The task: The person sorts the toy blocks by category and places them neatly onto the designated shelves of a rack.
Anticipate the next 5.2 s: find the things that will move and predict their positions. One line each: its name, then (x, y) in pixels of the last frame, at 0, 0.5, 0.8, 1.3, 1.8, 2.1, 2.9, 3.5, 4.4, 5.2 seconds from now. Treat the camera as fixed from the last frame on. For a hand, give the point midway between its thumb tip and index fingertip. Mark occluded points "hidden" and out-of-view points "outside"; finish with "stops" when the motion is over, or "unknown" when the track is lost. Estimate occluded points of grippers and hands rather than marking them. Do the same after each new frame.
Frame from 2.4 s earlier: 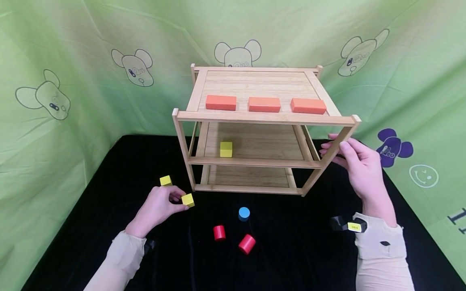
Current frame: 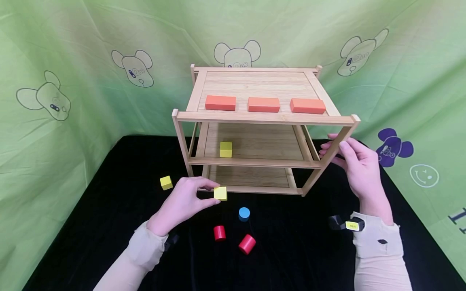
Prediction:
yellow cube: (221, 193) (228, 191) (233, 188) (240, 179) (246, 172) (248, 167) (253, 154) stops
left hand: (232, 195) (239, 192) (244, 189) (251, 179) (256, 172) (259, 168) (264, 154) (266, 149) stops

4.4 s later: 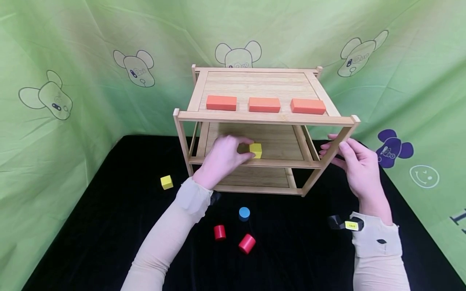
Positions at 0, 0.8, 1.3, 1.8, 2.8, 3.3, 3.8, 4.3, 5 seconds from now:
left hand: (266, 150) (265, 147) (261, 152) (256, 158) (233, 171) (215, 177) (199, 179) (186, 177) (176, 180)

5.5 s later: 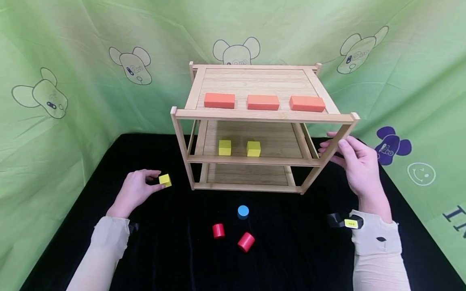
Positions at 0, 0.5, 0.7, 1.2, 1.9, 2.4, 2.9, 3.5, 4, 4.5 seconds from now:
yellow cube: (165, 180) (165, 181) (165, 181) (164, 179) (167, 183) (177, 189) (188, 195) (200, 193) (208, 191) (215, 188)
left hand: (174, 179) (175, 180) (174, 180) (174, 179) (177, 183) (187, 188) (199, 194) (211, 192) (218, 191) (226, 188)

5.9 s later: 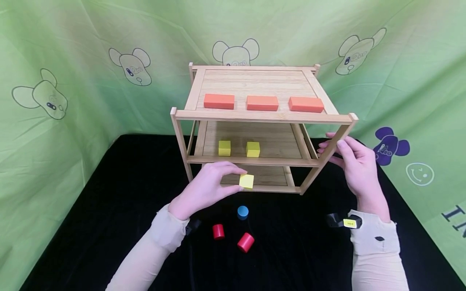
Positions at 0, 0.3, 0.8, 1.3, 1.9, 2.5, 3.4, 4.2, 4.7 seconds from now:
yellow cube: (247, 181) (255, 178) (268, 177) (276, 175) (285, 164) (287, 153) (286, 150) stops
left hand: (257, 181) (265, 178) (277, 176) (286, 174) (295, 163) (297, 152) (296, 148) stops

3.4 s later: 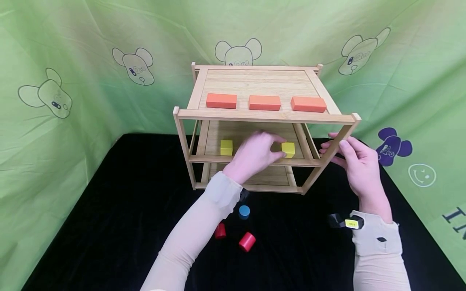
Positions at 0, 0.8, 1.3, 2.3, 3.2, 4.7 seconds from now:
left hand: (298, 148) (299, 145) (301, 146) (278, 168) (225, 143) (200, 137)

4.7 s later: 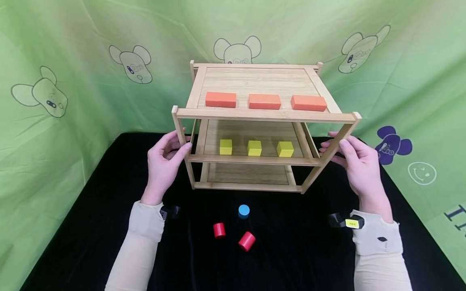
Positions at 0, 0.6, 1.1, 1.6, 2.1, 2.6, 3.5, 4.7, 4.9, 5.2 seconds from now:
right hand: (346, 137) (348, 137) (365, 133) (385, 130) (378, 136) (342, 151) (280, 180) (260, 197) (257, 202) (254, 208)

